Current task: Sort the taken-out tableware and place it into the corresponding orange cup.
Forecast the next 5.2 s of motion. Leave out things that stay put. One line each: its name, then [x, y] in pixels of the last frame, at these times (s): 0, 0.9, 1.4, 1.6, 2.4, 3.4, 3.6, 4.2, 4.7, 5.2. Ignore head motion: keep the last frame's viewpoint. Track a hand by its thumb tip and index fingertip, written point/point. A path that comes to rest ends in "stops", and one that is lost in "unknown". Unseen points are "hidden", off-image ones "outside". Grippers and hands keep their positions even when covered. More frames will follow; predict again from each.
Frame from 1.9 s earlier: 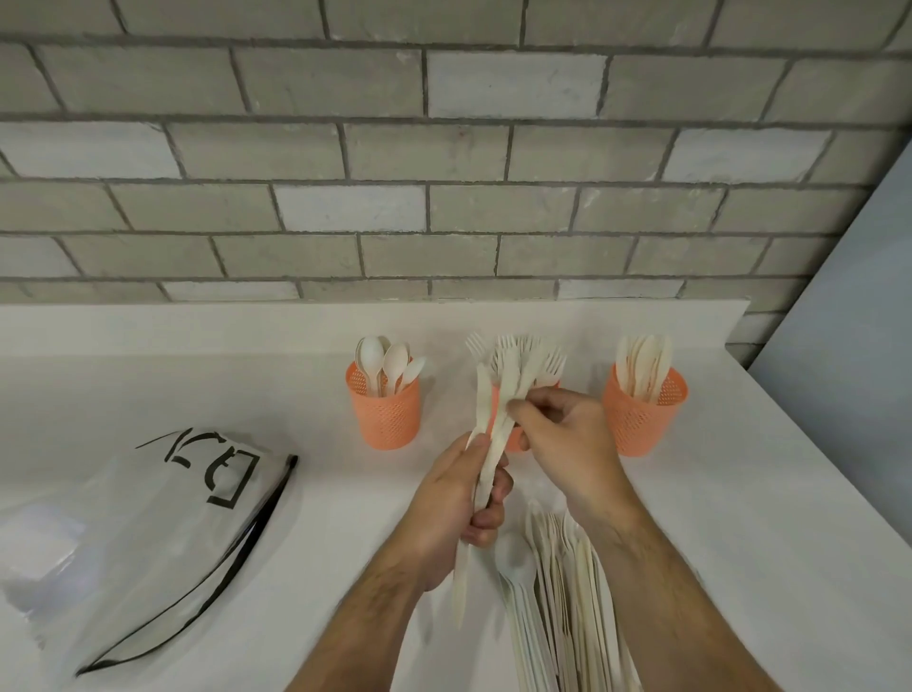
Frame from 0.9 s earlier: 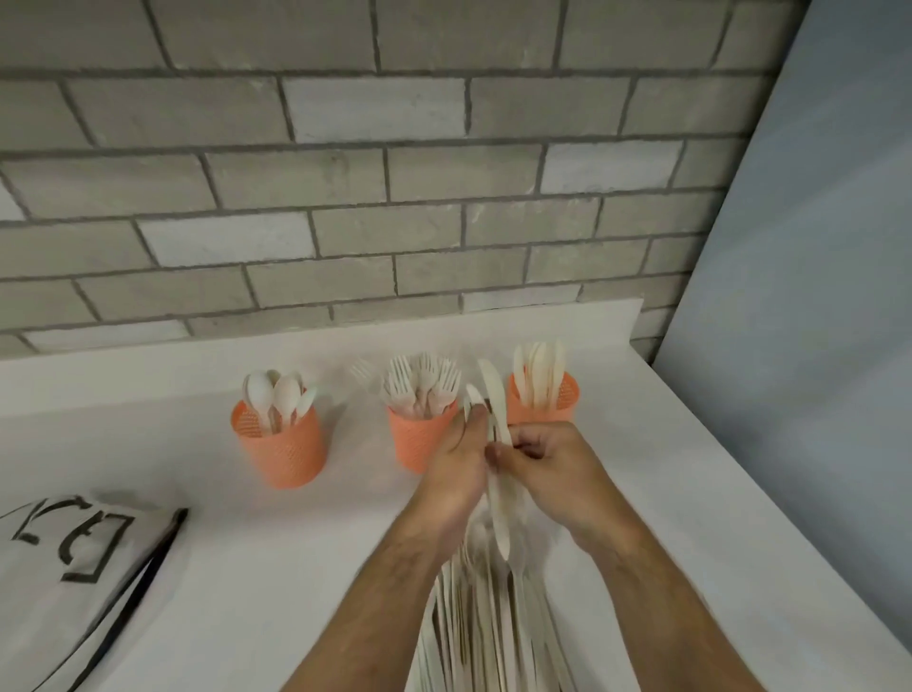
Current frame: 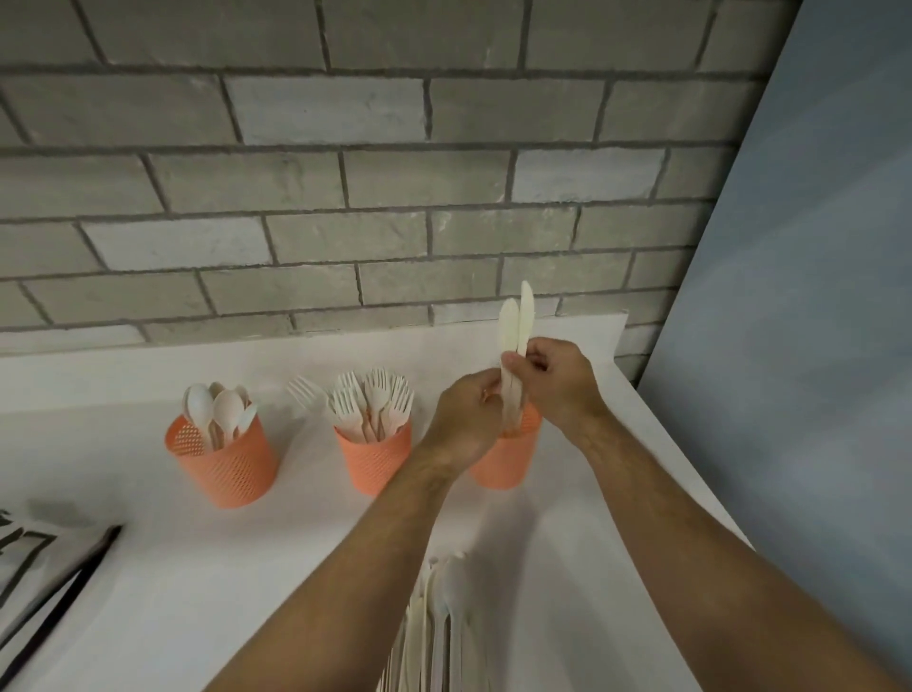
large bunch of cream cutlery, mostly knives: hidden outside outside [450, 685] [433, 631] [373, 572] [349, 566] [229, 546] [177, 549] [114, 578]
few white plastic spoons: hidden hidden hidden hidden hidden [409, 509] [371, 505] [252, 496] [242, 474] [197, 383]
left hand: [496, 394]/[526, 391] [362, 655]/[377, 603] outside/[358, 665] outside/[358, 664] outside/[467, 676] [403, 558]/[421, 566] [373, 550]/[390, 559] [237, 548]/[256, 536] [190, 542]/[205, 538] [137, 565]/[130, 572]
right hand: [509, 356]/[521, 380] [485, 614]/[520, 589] outside outside outside [398, 517]/[410, 550] [358, 515]/[356, 536] [248, 501]/[260, 535] [233, 464]/[233, 484] [190, 393]/[201, 387]

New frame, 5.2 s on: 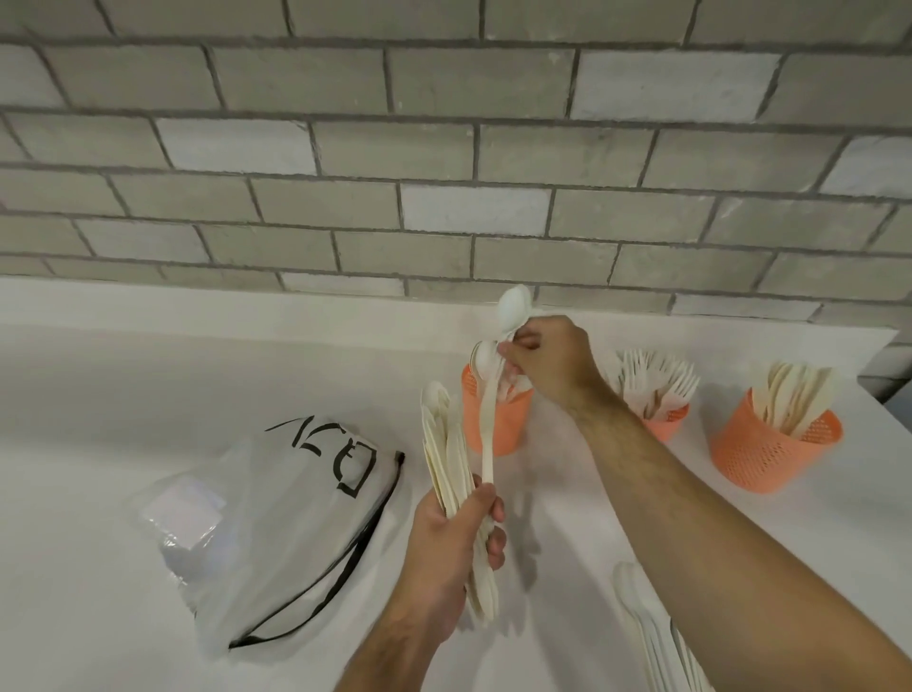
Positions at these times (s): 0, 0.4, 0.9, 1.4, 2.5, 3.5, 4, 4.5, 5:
large bunch of cream cutlery, mostly knives: [460, 497] [480, 498] [502, 510] [505, 512] [453, 485] [632, 496] [840, 420] [855, 345] [799, 405]
white plastic spoon: hidden hidden [512, 413] [545, 395] [508, 376] hidden hidden hidden hidden
left hand: [492, 490]/[491, 494] [522, 492]/[518, 494] [549, 512]/[554, 514] [548, 514]/[558, 508] [493, 463]/[480, 470] [680, 488]/[685, 490] [885, 424]/[910, 416] [824, 341]/[851, 345] [811, 360]/[813, 348]
right hand: [503, 348]/[505, 343] [517, 370]/[495, 363] [511, 453]/[491, 456] [536, 396]/[517, 398] [512, 365]/[524, 347] [645, 453]/[617, 473] [856, 379]/[816, 374] [889, 324]/[865, 319] [844, 353]/[838, 335]

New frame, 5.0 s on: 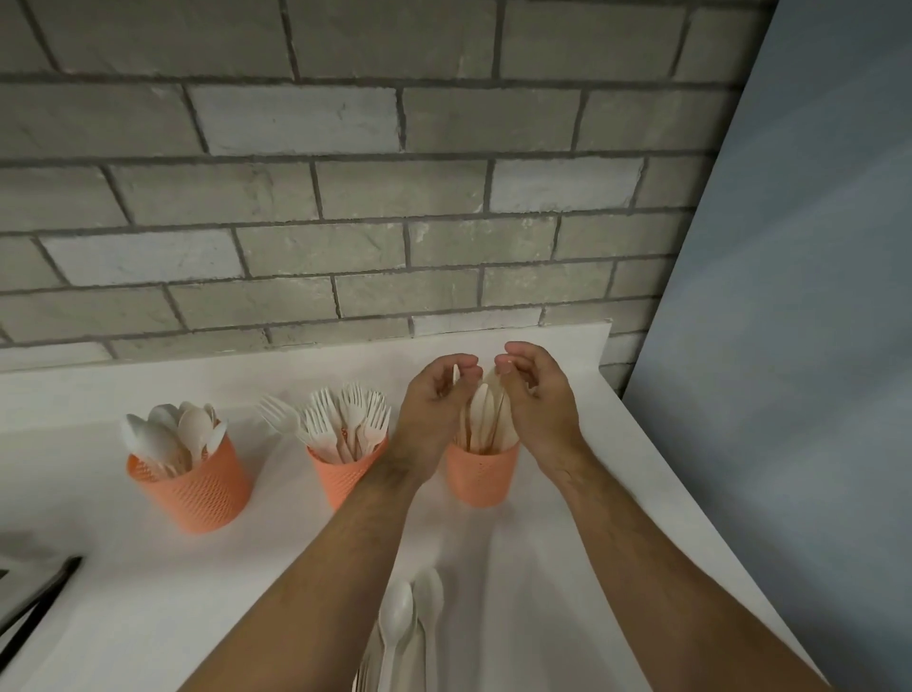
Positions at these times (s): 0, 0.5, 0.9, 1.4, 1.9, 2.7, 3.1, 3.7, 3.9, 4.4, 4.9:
bunch of white cutlery, mostly spoons: hidden hidden hidden outside outside outside outside [320, 625] [311, 607] [313, 587] [339, 562]
pair of cream knives: hidden hidden hidden hidden hidden hidden hidden hidden hidden [371, 635] [393, 588]
cream plastic knife: hidden hidden hidden hidden hidden hidden hidden hidden hidden [347, 679] [380, 653]
left hand: [477, 375]/[480, 363] [445, 372]/[457, 357] [389, 479]/[413, 476] outside outside outside [300, 684]/outside [369, 591]/[387, 594] [345, 556]/[369, 568] [348, 550]/[374, 539] [373, 539]/[394, 519]
right hand: [506, 363]/[505, 346] [534, 372]/[523, 355] [518, 461]/[499, 451] [427, 650]/[444, 659] outside outside [362, 675]/[369, 683] [327, 632]/[292, 626] [307, 618]/[276, 586] [339, 587]/[332, 588] [368, 598]/[359, 598]

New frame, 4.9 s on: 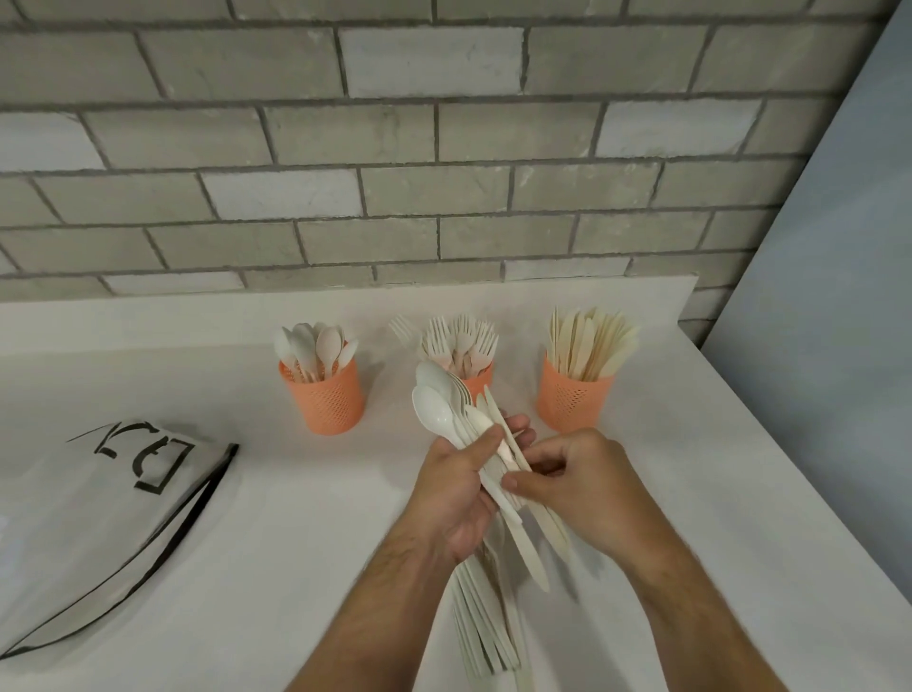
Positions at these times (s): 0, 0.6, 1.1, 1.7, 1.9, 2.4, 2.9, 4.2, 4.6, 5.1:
bunch of white cutlery, mostly spoons: [473, 449] [487, 438] [478, 437] [450, 429] [442, 424] [443, 437] [459, 428] [317, 302] [307, 357] [307, 357]
pair of cream knives: [523, 471] [541, 456] [602, 290] hidden hidden hidden hidden hidden hidden hidden
cream plastic knife: [510, 521] [512, 517] [506, 505] [500, 480] [505, 473] [621, 294] hidden hidden hidden hidden
left hand: [503, 432]/[516, 422] [517, 443]/[534, 430] [508, 428]/[515, 413] [487, 413]/[474, 393] [480, 411]/[471, 389] [470, 424]/[482, 406] [488, 418]/[506, 413] [278, 355]/[275, 331] [282, 352]/[284, 305] [313, 417]/[337, 403]
right hand: [504, 475]/[498, 473] [537, 465]/[530, 465] [591, 305]/[593, 293] [502, 508]/[507, 499] [516, 496]/[511, 494] [600, 324]/[601, 315] [507, 391]/[493, 397] [307, 298]/[304, 307] [319, 322]/[325, 286] [367, 358]/[362, 354]

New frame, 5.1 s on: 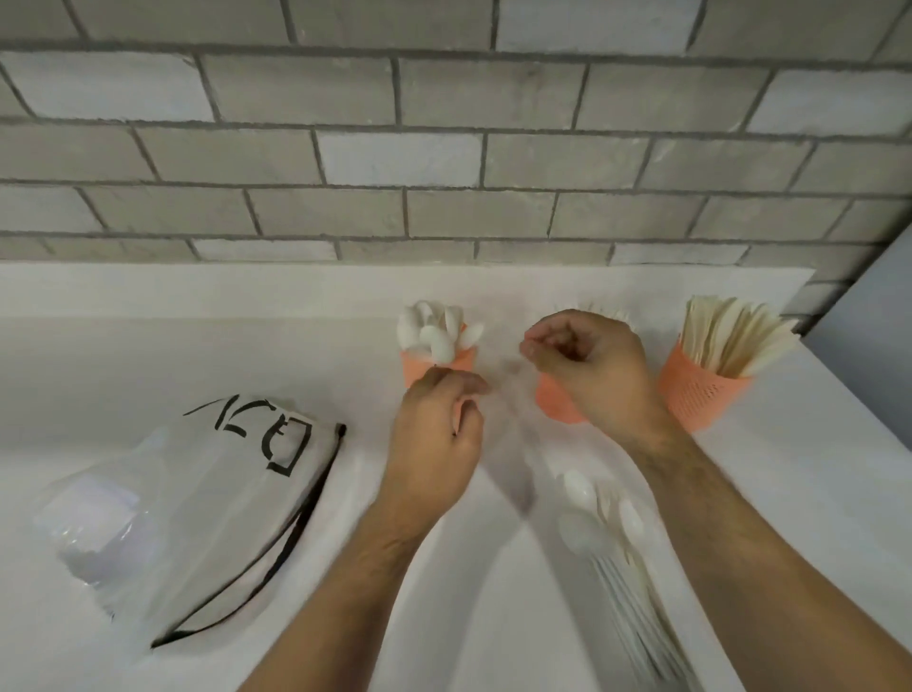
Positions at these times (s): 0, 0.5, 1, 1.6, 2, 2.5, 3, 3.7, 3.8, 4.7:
mixed bunch of white spoons and forks: [621, 578] [623, 579] [608, 541] [593, 530] [549, 532] [516, 525] [498, 535] [512, 517] [507, 511] [423, 491]
small bunch of white spoons: hidden hidden hidden hidden [561, 484] [576, 474] [536, 499] [561, 504] [557, 491] [465, 290]
left hand: [467, 405]/[489, 392] [585, 577]/[585, 550] [540, 581]/[568, 572] [643, 517]/[650, 523] [596, 520]/[599, 529] [583, 536]/[558, 533] [550, 562]/[543, 541] [567, 524]/[552, 469] [547, 505]/[546, 466] [447, 475]/[443, 481]
right hand: [525, 345]/[526, 340] [646, 599]/[690, 600] [631, 573]/[638, 567] [599, 550]/[569, 559] [611, 507]/[605, 507] [565, 478]/[569, 489] [480, 526]/[506, 540] [534, 500]/[528, 511] [534, 483]/[523, 496] [463, 297]/[466, 317]

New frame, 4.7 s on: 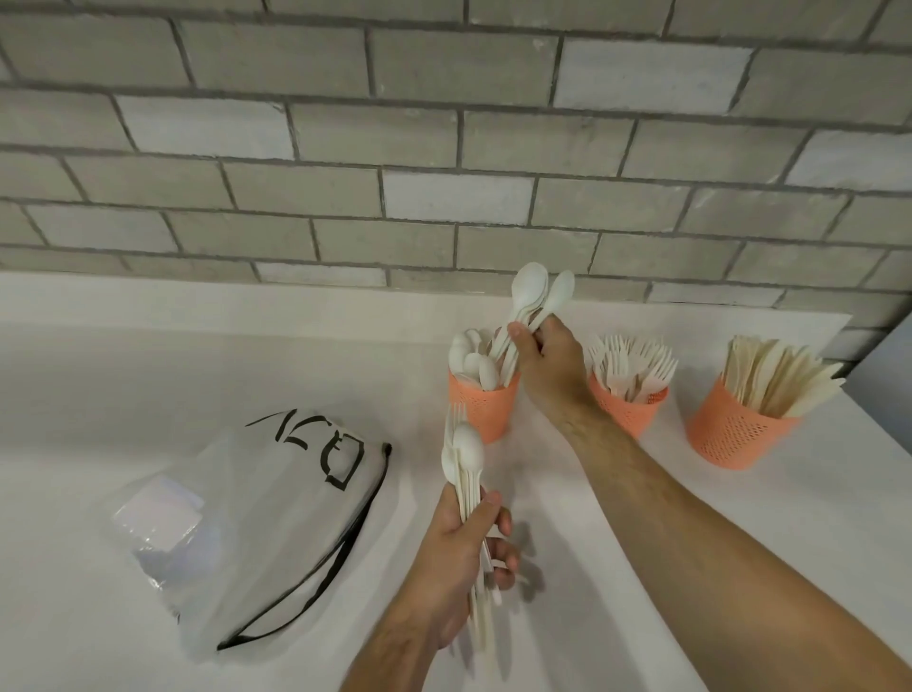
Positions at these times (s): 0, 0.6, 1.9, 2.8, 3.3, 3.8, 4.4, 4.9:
mixed bunch of white spoons and forks: [469, 514] [469, 511] [575, 505] [464, 512] [481, 503] [573, 521] [646, 551] [610, 546]
small bunch of white spoons: [522, 321] [491, 357] hidden hidden hidden hidden hidden hidden
white plastic spoon: [472, 485] [473, 479] [607, 465] [499, 368] hidden hidden hidden hidden
few white plastic forks: hidden hidden [572, 459] [476, 468] [496, 459] [614, 487] [670, 502] [728, 327]
left hand: [500, 497]/[496, 503] [501, 495]/[495, 501] [602, 488]/[607, 471] [485, 517]/[488, 490] [504, 494]/[508, 488] [585, 484]/[611, 509] [655, 513]/[688, 529] [614, 506]/[634, 504]
right hand: [516, 327]/[518, 346] [517, 311]/[516, 284] [606, 453]/[595, 471] [509, 364]/[508, 337] [530, 369]/[518, 357] [607, 475]/[612, 486] [681, 503]/[672, 518] [723, 322]/[712, 324]

